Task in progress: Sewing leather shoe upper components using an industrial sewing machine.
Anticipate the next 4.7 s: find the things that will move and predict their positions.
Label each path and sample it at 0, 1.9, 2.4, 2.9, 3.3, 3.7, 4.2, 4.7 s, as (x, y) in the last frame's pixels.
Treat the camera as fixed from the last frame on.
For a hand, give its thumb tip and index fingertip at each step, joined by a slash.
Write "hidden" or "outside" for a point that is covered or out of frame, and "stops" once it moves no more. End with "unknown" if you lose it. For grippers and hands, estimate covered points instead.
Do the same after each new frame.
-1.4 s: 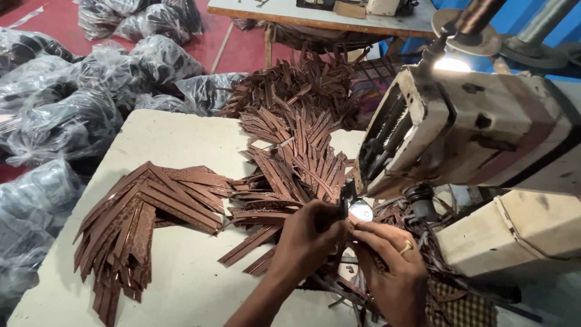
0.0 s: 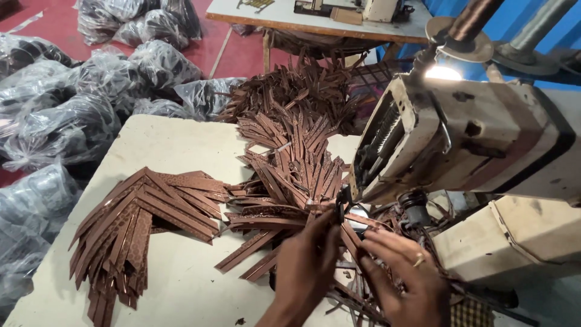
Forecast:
brown V-shaped leather strap: (340, 221) (328, 213) (336, 209) (323, 204) (316, 182) stops
brown V-shaped leather strap: (145, 183) (145, 183) (145, 183) (145, 183) (145, 183) (145, 183) (145, 183) (123, 204)
left hand: (337, 234)/(329, 204) (337, 233)/(339, 222) (331, 214)/(339, 215) (304, 260)/(294, 237) (302, 267)/(301, 251) (364, 296)/(366, 296) outside/(333, 321) (130, 217)/(124, 210)

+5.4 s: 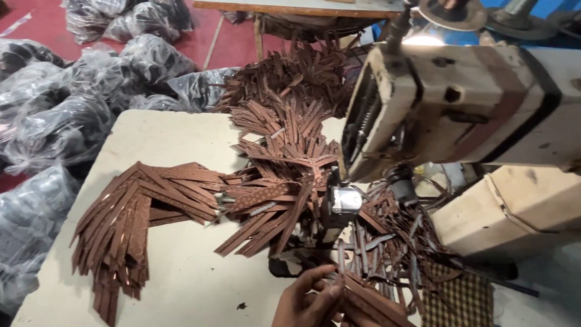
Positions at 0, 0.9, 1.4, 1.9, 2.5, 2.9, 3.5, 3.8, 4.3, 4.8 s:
brown V-shaped leather strap: (350, 289) (353, 294) (358, 296) (358, 295) (360, 296) (347, 278) (331, 216) (327, 213) (325, 207) (322, 212)
thin gray-backed leather strip: (341, 263) (350, 271) (353, 274) (355, 278) (355, 272) (346, 250) (335, 197) hidden hidden hidden
left hand: (335, 290)/(335, 273) (337, 320)/(354, 289) (352, 317)/(353, 304) (351, 314)/(350, 312) (356, 322)/(347, 316) (346, 290)/(335, 279) (337, 227)/(328, 213) (336, 216)/(324, 205) (332, 216)/(327, 206) (327, 212)/(332, 207)
right hand: (340, 305)/(337, 282) (356, 298)/(350, 292) (358, 293)/(353, 284) (358, 292)/(363, 268) (357, 279)/(364, 260) (359, 305)/(355, 294) (345, 252)/(345, 220) (341, 237)/(342, 209) (340, 233)/(339, 206) (340, 228)/(338, 223)

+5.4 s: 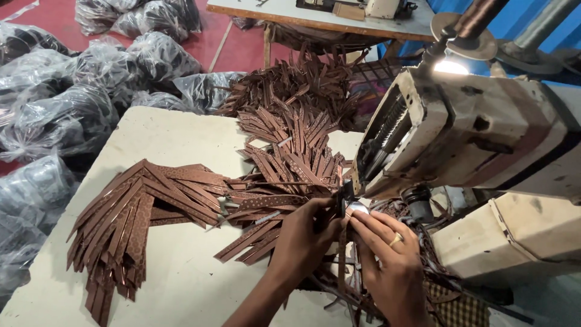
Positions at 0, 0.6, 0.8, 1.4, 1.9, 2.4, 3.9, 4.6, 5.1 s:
brown V-shaped leather strap: (344, 223) (343, 215) (344, 215) (329, 211) (342, 214) (338, 213) (324, 189) (317, 184) (317, 184)
left hand: (342, 227)/(337, 207) (340, 221)/(340, 203) (332, 212)/(341, 201) (353, 246)/(330, 211) (340, 195)/(331, 217) (342, 242)/(338, 213) (320, 182)/(321, 191) (309, 283)/(311, 288) (332, 287)/(327, 281)
right hand: (358, 241)/(350, 221) (360, 233)/(349, 213) (362, 235)/(350, 213) (385, 235)/(381, 217) (355, 249)/(349, 228) (368, 244)/(356, 215) (560, 284)/(565, 271) (419, 217)/(421, 208) (339, 302)/(337, 281)

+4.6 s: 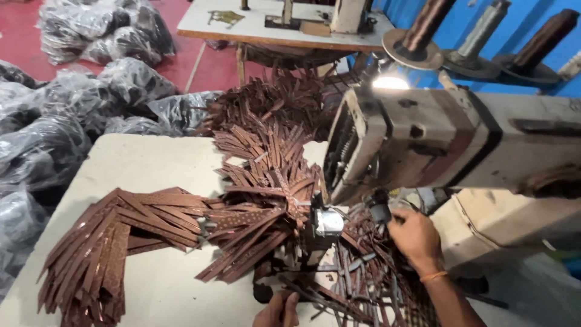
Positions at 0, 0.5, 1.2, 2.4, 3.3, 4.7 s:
brown V-shaped leather strap: hidden hidden (109, 201) (111, 206) (100, 187) (303, 285)
thin gray-backed leather strip: hidden (311, 278) (287, 288) (296, 293) (304, 288) (314, 316)
left hand: (291, 297)/(294, 301) (310, 298)/(305, 293) (297, 315)/(292, 319) (120, 212)/(107, 207) (106, 192)/(105, 181) (299, 287)/(303, 280)
right hand: (391, 219)/(393, 210) (321, 313)/(318, 292) outside/(295, 321) (309, 324)/(299, 316) (316, 326)/(310, 319) outside

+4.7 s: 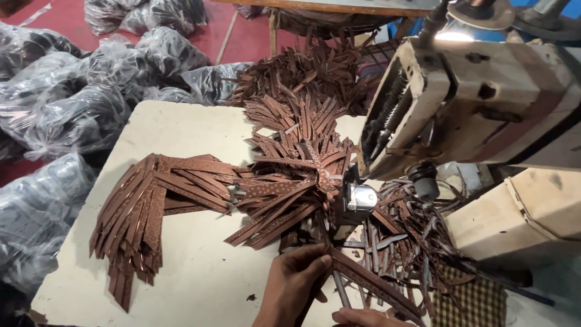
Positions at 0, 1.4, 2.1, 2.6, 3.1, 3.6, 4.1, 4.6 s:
brown V-shaped leather strap: (334, 257) (356, 289) (356, 290) (355, 291) (356, 292) (357, 294) (346, 283) (356, 254)
thin gray-backed leather strip: (340, 289) (357, 269) (354, 271) (354, 271) (356, 267) (355, 269) (328, 253) hidden
left hand: (328, 259)/(332, 253) (345, 316)/(354, 291) (349, 318)/(354, 289) (351, 317)/(355, 285) (342, 302)/(340, 294) (355, 313)/(342, 309) (344, 293)/(333, 283) (356, 255)/(341, 235)
right hand: outside/(340, 315) (359, 272)/(357, 269) (359, 272)/(357, 244) (362, 270)/(352, 263) (362, 260)/(361, 250) (361, 255)/(362, 242) (354, 301)/(350, 292) (355, 282)/(360, 233)

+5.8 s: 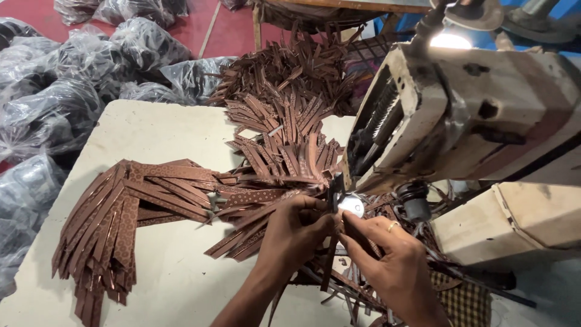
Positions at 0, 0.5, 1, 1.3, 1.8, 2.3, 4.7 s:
brown V-shaped leather strap: (335, 223) (340, 219) (338, 224) (338, 220) (332, 209) (340, 213) (317, 207)
left hand: (337, 222)/(334, 216) (334, 218)/(337, 218) (339, 229)/(333, 213) (336, 225)/(330, 205) (326, 220)/(319, 208) (328, 198)/(321, 191) (307, 251)/(308, 254)
right hand: (346, 242)/(345, 212) (350, 231)/(352, 219) (345, 250)/(340, 244) (353, 242)/(347, 225) (375, 239)/(362, 217) (348, 257)/(345, 233) (433, 218)/(433, 208)

